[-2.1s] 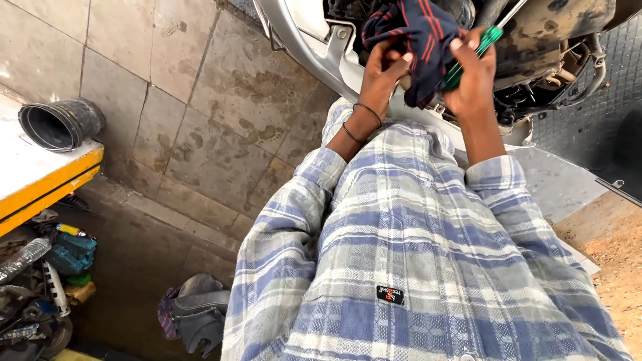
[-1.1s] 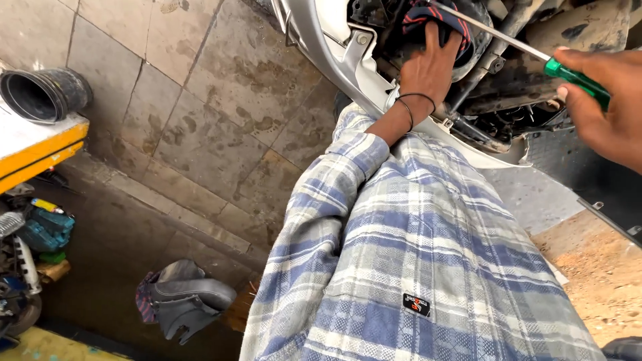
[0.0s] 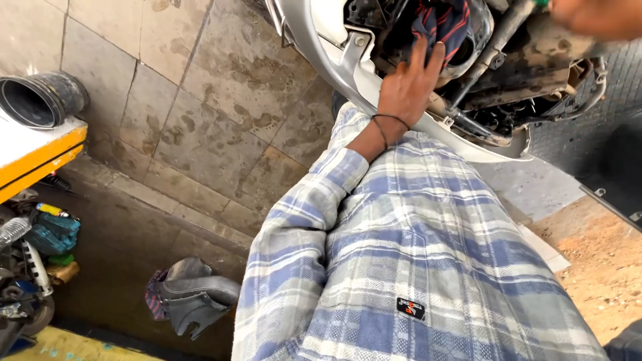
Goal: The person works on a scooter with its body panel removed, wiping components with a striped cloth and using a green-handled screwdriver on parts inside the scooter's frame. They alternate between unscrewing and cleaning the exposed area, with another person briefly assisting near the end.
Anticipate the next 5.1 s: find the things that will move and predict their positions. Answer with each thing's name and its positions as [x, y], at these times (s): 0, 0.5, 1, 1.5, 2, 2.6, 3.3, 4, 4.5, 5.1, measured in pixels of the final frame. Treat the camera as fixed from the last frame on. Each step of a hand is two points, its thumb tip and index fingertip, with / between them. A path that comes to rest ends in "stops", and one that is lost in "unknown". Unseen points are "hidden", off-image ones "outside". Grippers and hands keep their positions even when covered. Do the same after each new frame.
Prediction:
navy cloth with red stripes: [443, 25] [436, 35] [431, 38] [427, 40] [426, 47] [426, 52] [420, 35] [428, 35] [434, 36] [439, 31]
green-handled screwdriver: [540, 3] [515, 24] [451, 37] [522, 78] [479, 53] [548, 96] [437, 57] [497, 84] [500, 81] [482, 68]
left hand: [423, 71]/[436, 44] [412, 84]/[423, 52] [417, 53]/[420, 41] [407, 80]/[417, 43] [406, 79]/[419, 44] [407, 79]/[415, 47] [411, 61]/[413, 54] [483, 41]/[473, 36] [458, 66]/[457, 20] [431, 67]/[439, 43]
right hand: [568, 19]/[570, 18] [540, 35]/[542, 21] [455, 51]/[462, 37] [545, 112]/[550, 89] [494, 76]/[493, 57] [576, 124]/[574, 102] [441, 69]/[440, 49] [512, 97]/[511, 78] [515, 117]/[516, 91] [498, 78]/[495, 62]

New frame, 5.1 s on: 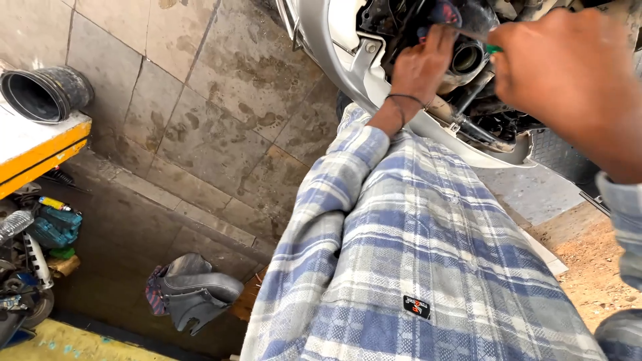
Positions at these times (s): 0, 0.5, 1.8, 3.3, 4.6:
navy cloth with red stripes: [442, 16] [446, 24] [453, 22] [439, 32] [458, 24]
green-handled screwdriver: [485, 44] [552, 54] [596, 84] [550, 80] [528, 64]
left hand: [435, 53]/[443, 28] [417, 53]/[420, 42] [416, 56]/[437, 14] [443, 62]/[444, 57] [453, 64]/[455, 45]
right hand: [502, 54]/[498, 38] [579, 81]/[577, 63] [570, 132]/[589, 120] [569, 116]/[575, 90] [548, 89]/[550, 77]

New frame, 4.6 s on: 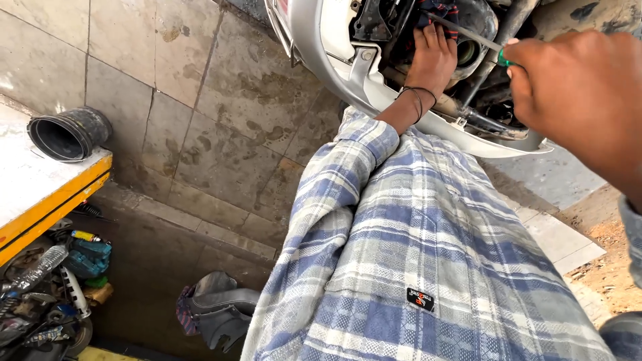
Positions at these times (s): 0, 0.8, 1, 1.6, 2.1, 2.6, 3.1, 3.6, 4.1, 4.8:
navy cloth with red stripes: [439, 15] [424, 30] [427, 32] [423, 25] [418, 19] [428, 26] [422, 24] [419, 23] [415, 18] [426, 4]
green-handled screwdriver: [490, 44] [538, 40] [576, 26] [497, 26] [489, 22] [556, 70] [548, 87] [540, 92] [539, 85] [537, 75]
left hand: [439, 55]/[439, 36] [428, 62]/[427, 51] [424, 69]/[421, 57] [423, 64]/[420, 54] [420, 48]/[419, 33] [418, 38]/[418, 22] [421, 54]/[417, 31] [419, 46]/[414, 27] [411, 53]/[410, 37] [420, 25]/[418, 11]
right hand: [511, 66]/[512, 54] [576, 58]/[572, 53] [609, 57]/[603, 43] [514, 43]/[518, 27] [506, 42]/[513, 25] [582, 104]/[584, 83] [575, 113]/[581, 93] [566, 115]/[572, 94] [561, 114]/[570, 94] [558, 112]/[568, 91]

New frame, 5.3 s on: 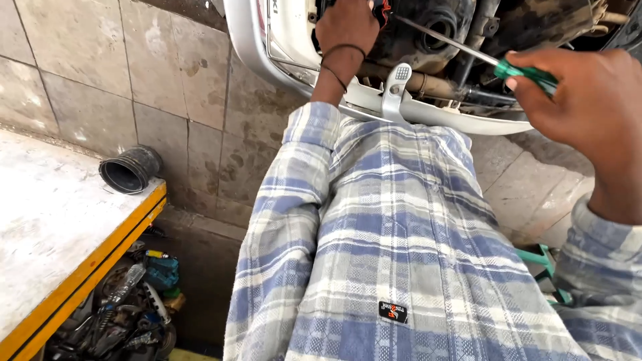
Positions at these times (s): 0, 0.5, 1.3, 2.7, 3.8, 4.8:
navy cloth with red stripes: [382, 12] hidden hidden [369, 18] [377, 32] hidden
green-handled screwdriver: [485, 58] [448, 40] [405, 19] [379, 65] [410, 85] hidden
left hand: [364, 15]/[359, 19] [388, 28]/[387, 27] [379, 25]/[376, 30] [371, 31]/[363, 40] [377, 38]/[364, 40] [364, 50]/[363, 49]
right hand: [511, 84]/[516, 58] [416, 75]/[411, 55] [419, 25]/[407, 12] [386, 77]/[396, 62] [409, 115]/[411, 86] unknown

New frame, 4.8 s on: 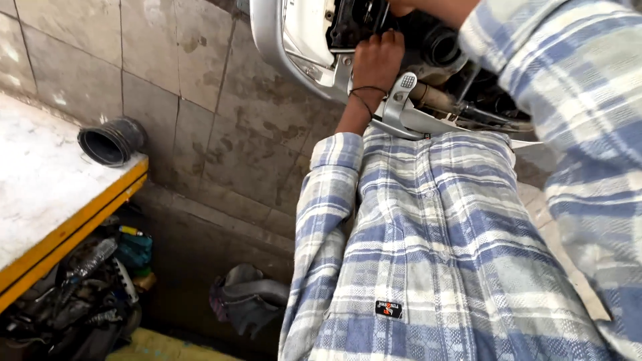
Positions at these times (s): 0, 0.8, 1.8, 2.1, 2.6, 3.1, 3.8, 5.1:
navy cloth with red stripes: hidden [395, 49] [391, 43] [390, 42] [389, 35] [387, 39] [381, 41] hidden
green-handled screwdriver: hidden [413, 61] [393, 37] [435, 40] [406, 36] [398, 13] [413, 21] [393, 28]
left hand: [394, 43]/[394, 42] [392, 56]/[389, 55] [388, 50]/[387, 49] [399, 58]/[395, 58] [398, 54]/[392, 50] [388, 62]/[386, 52] stops

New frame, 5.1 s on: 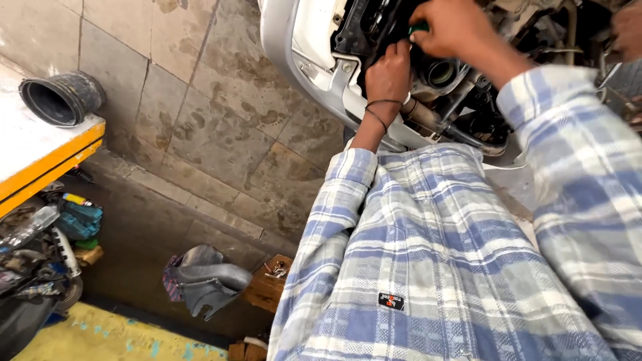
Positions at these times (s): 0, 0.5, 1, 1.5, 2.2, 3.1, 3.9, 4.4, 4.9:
green-handled screwdriver: [415, 28] hidden hidden hidden [443, 98] hidden hidden hidden hidden
left hand: [405, 58]/[403, 53] [404, 71]/[402, 55] [389, 76]/[390, 71] [395, 87]/[397, 78] [407, 74]/[406, 65] [414, 78]/[425, 50] [413, 74]/[417, 65] [412, 70]/[411, 62] [409, 74]/[407, 67]
right hand: [417, 42]/[415, 25] [421, 57]/[429, 47] [411, 44]/[412, 44] [392, 54]/[391, 48] [442, 116]/[450, 106] [399, 44]/[400, 35] [430, 71]/[430, 65] [415, 59]/[417, 51] [426, 39]/[426, 28]

